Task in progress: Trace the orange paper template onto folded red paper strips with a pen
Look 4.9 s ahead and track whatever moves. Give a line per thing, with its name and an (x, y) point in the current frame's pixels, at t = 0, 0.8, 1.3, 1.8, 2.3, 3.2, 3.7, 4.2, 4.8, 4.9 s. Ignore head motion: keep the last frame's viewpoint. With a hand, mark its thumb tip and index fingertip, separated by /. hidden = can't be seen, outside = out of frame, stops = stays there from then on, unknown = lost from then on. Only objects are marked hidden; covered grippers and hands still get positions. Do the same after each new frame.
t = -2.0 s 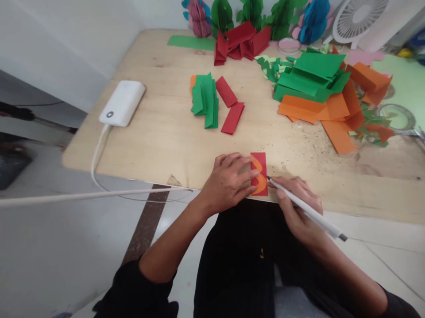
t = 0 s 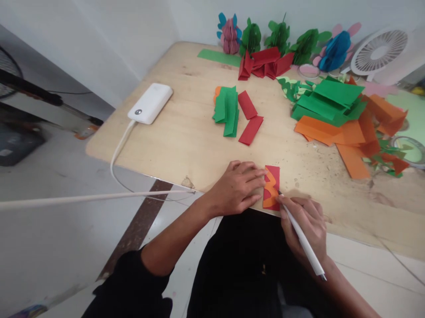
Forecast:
white pen: (302, 236) (301, 235) (301, 237) (301, 237) (301, 235) (307, 213) (305, 210) (305, 212) (310, 218) (310, 218)
left hand: (260, 197)/(265, 187) (260, 197)/(265, 188) (260, 197)/(265, 188) (260, 198)/(265, 188) (267, 205)/(266, 187) stops
right hand: (283, 212)/(276, 198) (282, 211)/(278, 200) (283, 211)/(279, 200) (284, 211)/(278, 200) (282, 212)/(276, 198) (277, 198)/(274, 196) (275, 196)/(272, 195) (276, 197)/(273, 195) (280, 199)/(277, 199) (281, 200)/(278, 200)

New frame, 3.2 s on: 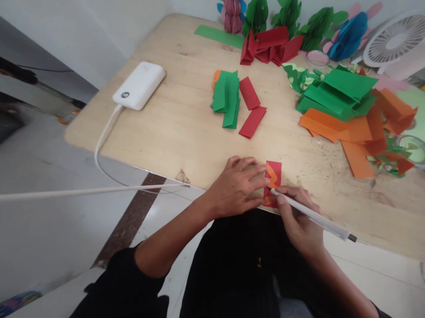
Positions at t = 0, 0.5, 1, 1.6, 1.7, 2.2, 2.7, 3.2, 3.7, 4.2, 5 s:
white pen: (311, 214) (308, 211) (309, 212) (313, 219) (313, 219) (316, 223) (320, 218) (314, 211) (313, 210) (318, 210) (321, 210)
right hand: (279, 197)/(275, 194) (276, 195)/(273, 193) (278, 195)/(274, 194) (282, 198)/(279, 198) (282, 199)/(279, 198) (284, 202)/(281, 202) (284, 200)/(280, 201) (278, 198)/(275, 204) (278, 198)/(275, 203) (281, 197)/(279, 201) (285, 195)/(282, 197)

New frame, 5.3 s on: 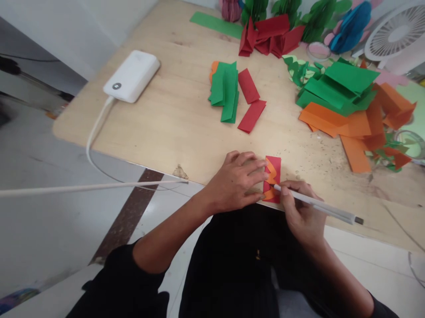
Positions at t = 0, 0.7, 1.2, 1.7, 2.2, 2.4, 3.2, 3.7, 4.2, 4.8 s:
white pen: (317, 204) (318, 206) (295, 211) (293, 213) (293, 215) (294, 215) (309, 196) (304, 189) (302, 189) (308, 198)
left hand: (264, 195)/(266, 180) (265, 196)/(267, 178) (265, 198)/(267, 177) (263, 196)/(265, 180) (258, 198)/(263, 181) (255, 198)/(262, 182) (254, 193)/(266, 182) stops
right hand: (282, 188)/(279, 189) (283, 189)/(278, 187) (277, 190)/(272, 177) (277, 191)/(273, 177) (276, 191)/(272, 177) (277, 190)/(272, 176) (280, 180)/(273, 172) (275, 174)/(268, 168) (275, 175)/(269, 169) (280, 180)/(274, 174)

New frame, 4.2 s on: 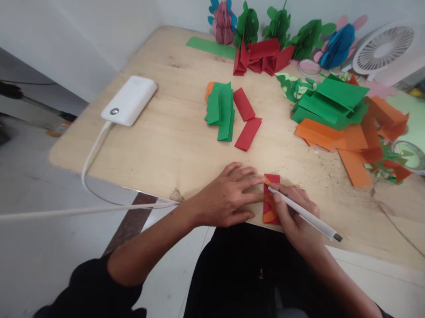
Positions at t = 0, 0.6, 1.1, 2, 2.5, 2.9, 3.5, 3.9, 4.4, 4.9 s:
white pen: (304, 213) (310, 223) (314, 225) (311, 212) (312, 213) (317, 214) (318, 214) (310, 207) (323, 223) (320, 237)
left hand: (255, 216)/(267, 200) (254, 216)/(264, 201) (255, 216)/(263, 201) (254, 214)/(264, 201) (255, 213)/(264, 201) (254, 212)/(263, 202) (254, 213)/(263, 202) (254, 214)/(265, 201) (253, 215)/(264, 203) (270, 205)/(266, 195)
right hand: (275, 196)/(269, 190) (280, 202)/(273, 195) (282, 204)/(276, 198) (277, 198)/(272, 199) (280, 198)/(273, 198) (283, 198)/(277, 199) (283, 197)/(278, 197) (279, 193)/(274, 192) (289, 198)/(283, 188) (304, 214)/(298, 202)

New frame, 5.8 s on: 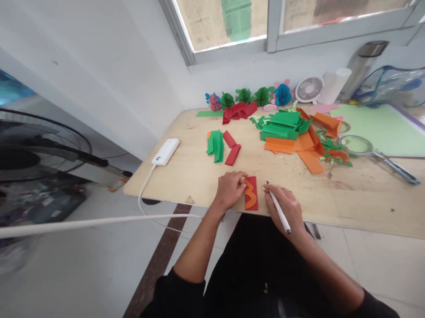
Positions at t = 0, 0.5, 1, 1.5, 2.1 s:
white pen: (279, 208) (281, 208) (294, 206) (314, 209) (315, 213)
orange paper template: (250, 193) (254, 194) (268, 182) (280, 185) (281, 187)
folded red paper strip: (251, 193) (251, 193) (251, 193) (250, 191) (234, 156)
left hand: (244, 186)/(248, 179) (241, 184)/(243, 185) (253, 175)/(254, 172) (251, 205)/(252, 204) (235, 164)/(239, 166)
right hand: (267, 195)/(263, 189) (268, 195)/(264, 188) (276, 190)/(277, 185) (286, 187)/(285, 187) (287, 189)/(285, 188)

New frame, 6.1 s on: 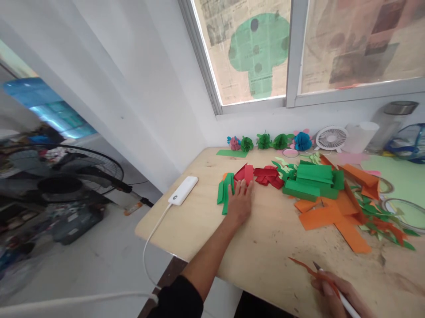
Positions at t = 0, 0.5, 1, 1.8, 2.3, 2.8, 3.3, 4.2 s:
white pen: hidden hidden hidden outside outside outside (366, 298) (395, 316)
orange paper template: hidden hidden hidden (320, 274) (321, 276) (322, 273) (309, 246) (320, 248)
folded red paper strip: hidden hidden hidden (266, 236) (267, 239) (263, 227) (258, 210) (260, 247)
folded red paper strip: hidden hidden hidden (270, 254) (273, 257) (285, 248) (279, 221) (279, 221)
folded red paper strip: hidden hidden hidden (261, 232) (263, 239) (273, 229) (266, 212) (266, 215)
left hand: (249, 196)/(252, 182) (245, 179)/(240, 165) (253, 190)/(249, 185) (251, 244)/(257, 234) (251, 248)/(257, 237) (268, 251)/(273, 235) (275, 232)/(268, 212) (258, 264)/(257, 261)

